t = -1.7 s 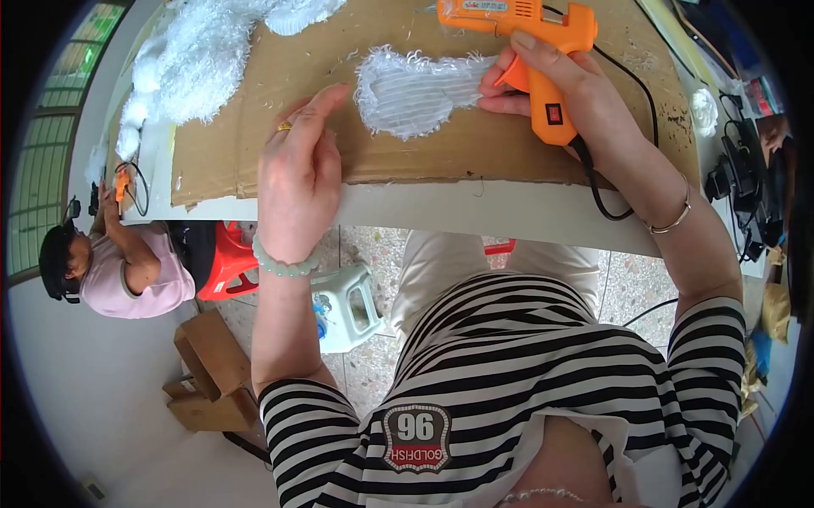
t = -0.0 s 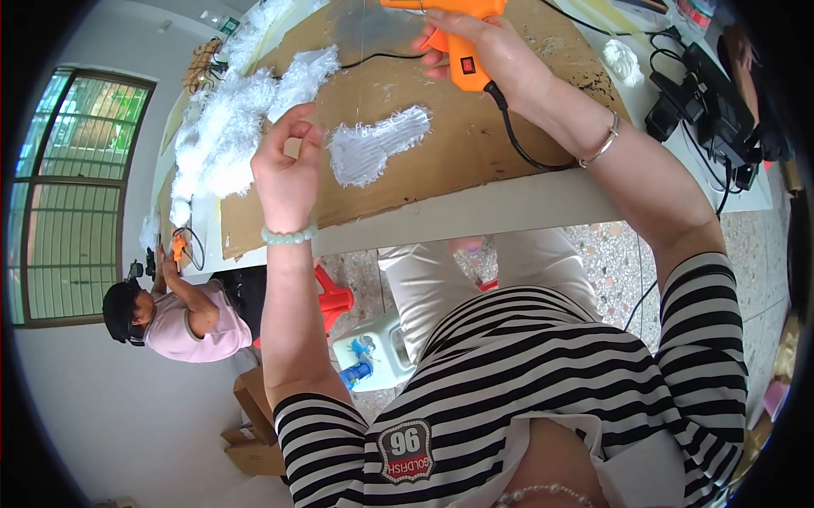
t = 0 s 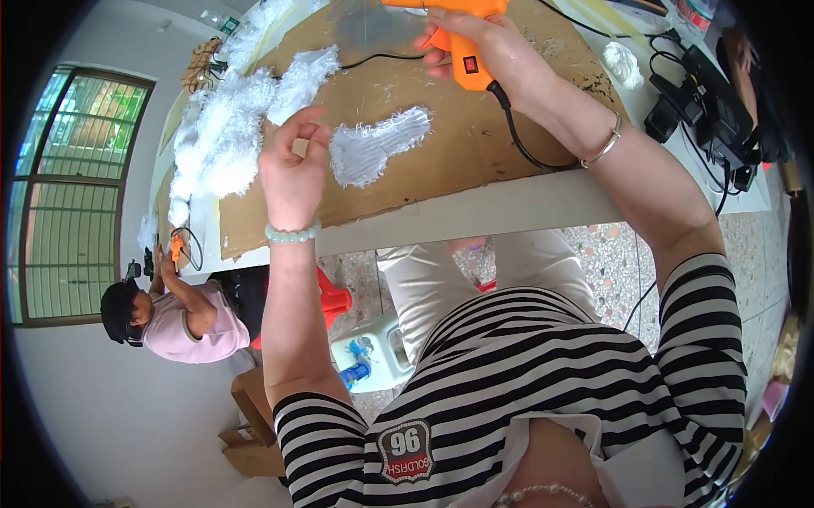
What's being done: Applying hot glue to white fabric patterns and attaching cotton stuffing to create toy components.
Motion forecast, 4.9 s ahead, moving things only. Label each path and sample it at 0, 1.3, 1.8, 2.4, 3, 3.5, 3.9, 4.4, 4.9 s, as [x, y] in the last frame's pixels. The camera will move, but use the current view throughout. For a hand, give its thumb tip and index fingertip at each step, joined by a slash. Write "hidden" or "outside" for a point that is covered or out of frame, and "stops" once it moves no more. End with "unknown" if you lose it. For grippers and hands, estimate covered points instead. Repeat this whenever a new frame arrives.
orange hot glue gun: [460, 19] [488, 93] [490, 100] [485, 107] [452, 115] [477, 66] [484, 27] [447, 8] [433, 41]
left hand: [322, 129]/[318, 111] [396, 170]/[404, 152] [385, 163]/[397, 150] [366, 161]/[374, 141] [361, 155]/[369, 138] [362, 156]/[368, 138] [403, 156]/[393, 143] [425, 117]/[413, 119] [380, 132]/[376, 140]
right hand: [438, 14]/[422, 23] [473, 120]/[484, 113] [479, 129]/[489, 118] [480, 143]/[485, 118] [450, 147]/[456, 128] [462, 85]/[476, 102] [471, 27]/[474, 64] [424, 5]/[425, 34] [409, 41]/[409, 64]

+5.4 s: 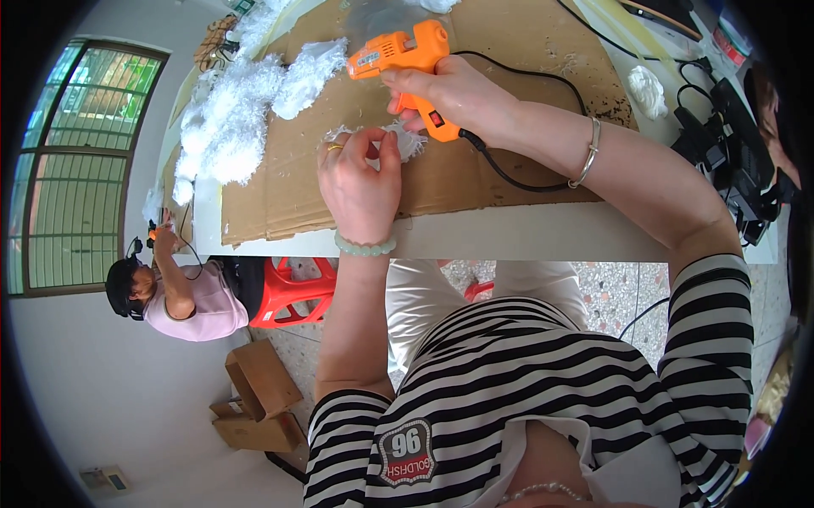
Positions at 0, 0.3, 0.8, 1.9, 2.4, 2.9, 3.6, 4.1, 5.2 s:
orange hot glue gun: [410, 63] [413, 66] [424, 55] [411, 80] [401, 79] [401, 70] [399, 72] [403, 60] [374, 124]
left hand: [392, 142]/[383, 144] [422, 146]/[408, 142] [400, 136]/[397, 135] [386, 155]/[382, 152] [380, 141]/[367, 128] [339, 143]/[336, 149] [382, 155]/[367, 145] [309, 162]/[309, 161] [330, 145]/[338, 137]
right hand: [384, 77]/[384, 86] [392, 76]/[393, 91] [409, 60]/[408, 78] [389, 90]/[394, 103] [378, 90]/[380, 102] [376, 83]/[378, 93] [378, 84]/[375, 93] [382, 72]/[377, 87] [369, 151]/[397, 150]

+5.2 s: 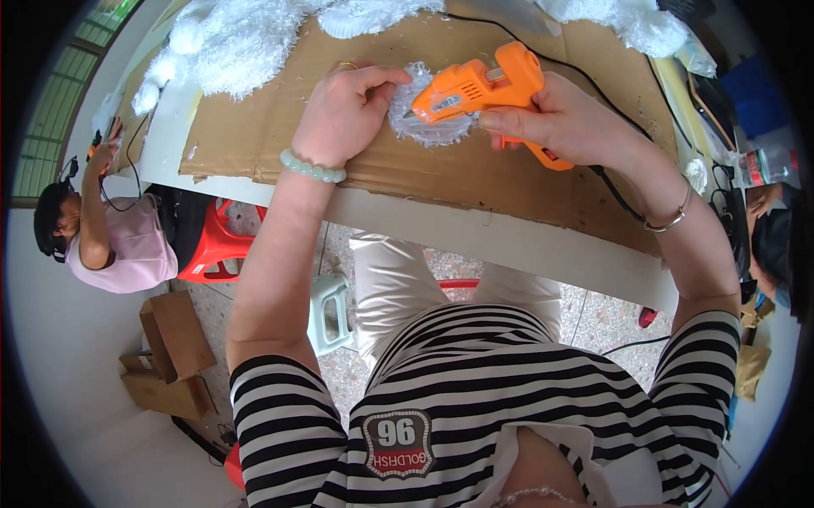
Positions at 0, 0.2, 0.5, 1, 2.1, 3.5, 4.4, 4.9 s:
orange hot glue gun: [490, 91] [486, 94] [495, 99] [510, 104] [539, 52] [556, 49] [522, 104] [526, 101]
left hand: [388, 87]/[402, 82] [388, 88]/[403, 83] [388, 88]/[403, 83] [387, 88]/[402, 83] [398, 113]/[393, 109] [379, 132]/[394, 116] [378, 131]/[405, 106] [378, 126]/[406, 104]
right hand: [481, 120]/[490, 130] [477, 121]/[488, 132] [485, 126]/[500, 133] [503, 137]/[519, 136] [528, 40]/[497, 61] [551, 59]/[510, 47] [513, 140]/[535, 141] [522, 134]/[540, 131]

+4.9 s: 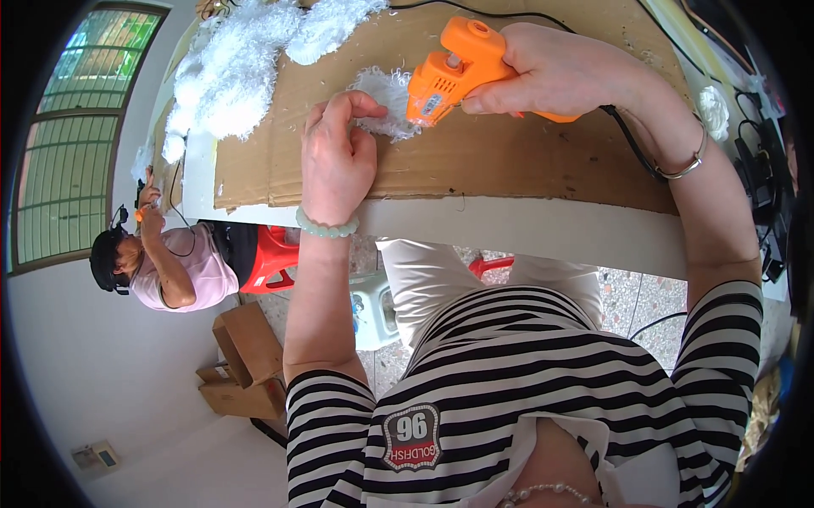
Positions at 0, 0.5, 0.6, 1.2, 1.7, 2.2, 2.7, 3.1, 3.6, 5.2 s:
orange hot glue gun: [471, 72] [478, 58] [481, 56] [485, 57] [484, 61] outside [485, 9] [480, 12] [481, 18] [477, 20]
left hand: [354, 136]/[370, 110] [351, 134]/[369, 108] [352, 133]/[370, 107] [354, 128]/[372, 111] [355, 125]/[373, 109] [361, 134]/[363, 110] [411, 121]/[408, 110] [341, 98]/[338, 99] [428, 177]/[404, 145] [359, 134]/[344, 113]
right hand: [472, 109]/[502, 98] [481, 94]/[486, 76] [481, 91]/[486, 75] [487, 91]/[512, 77] [490, 100]/[502, 84] outside outside/[449, 29] [453, 8]/[446, 42] [453, 12]/[444, 36] [450, 17]/[451, 48]

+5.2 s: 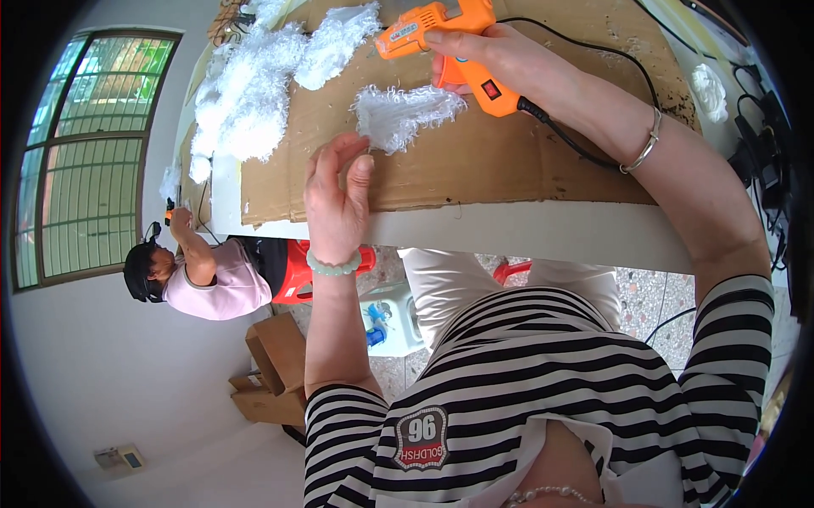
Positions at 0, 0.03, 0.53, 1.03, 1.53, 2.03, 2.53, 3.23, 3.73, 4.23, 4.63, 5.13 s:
orange hot glue gun: [453, 36] [452, 36] [455, 36] [452, 36] [454, 36] [452, 34] [452, 35] outside outside outside outside outside
white furry fabric piece: [401, 116] [401, 116] [401, 116] [401, 116] [401, 116] [401, 116] [406, 117] [393, 119] [201, 108] [221, 89] hidden hidden
left hand: [361, 153]/[348, 135] [371, 153]/[357, 134] [358, 128]/[356, 112] [340, 97]/[342, 86] [361, 97]/[357, 85] [322, 94]/[326, 85] [368, 102]/[358, 102] [363, 115]/[351, 101] [179, 120]/[175, 113] [197, 98]/[210, 104] [658, 407]/[677, 365] [711, 444]/[727, 411]
right hand: [425, 38]/[435, 65] [425, 38]/[435, 65] [426, 40]/[428, 58] [424, 41]/[425, 58] [425, 40]/[426, 57] [426, 38]/[432, 61] [427, 37]/[435, 63] outside/[445, 25] outside/[473, 6] outside/[472, 11] outside/[464, 18] outside/[463, 18]

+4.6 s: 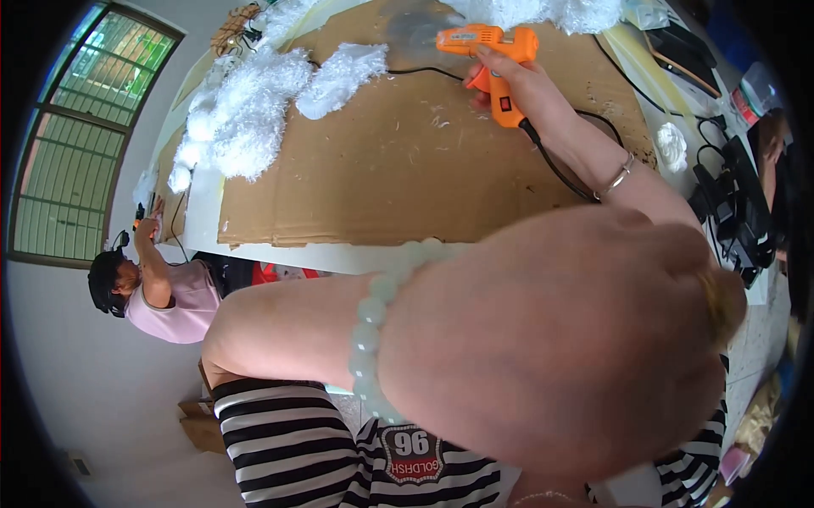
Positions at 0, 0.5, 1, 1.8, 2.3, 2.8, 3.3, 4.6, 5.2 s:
orange hot glue gun: [496, 56] [504, 60] [507, 59] [503, 59] [497, 62] [498, 63] [518, 47] [521, 36] [538, 107]
white furry fabric piece: [340, 77] [340, 77] [340, 77] [340, 77] [364, 68] [311, 47] [402, 145] [439, 171] [439, 171]
left hand: [639, 373]/[648, 340] [689, 423]/[698, 395] [694, 417]/[707, 398] [367, 73]/[365, 74] [342, 56]/[334, 53] [284, 5]/[287, 5] [364, 95]/[372, 92] [405, 187]/[403, 165] [346, 212]/[358, 225]
right hand: [485, 49]/[479, 76] [484, 51]/[478, 76] [488, 51]/[483, 76] [491, 50]/[483, 75] [478, 54]/[472, 78] [483, 55]/[479, 83] [502, 37]/[494, 60] [507, 32]/[495, 49] [561, 113]/[554, 86]

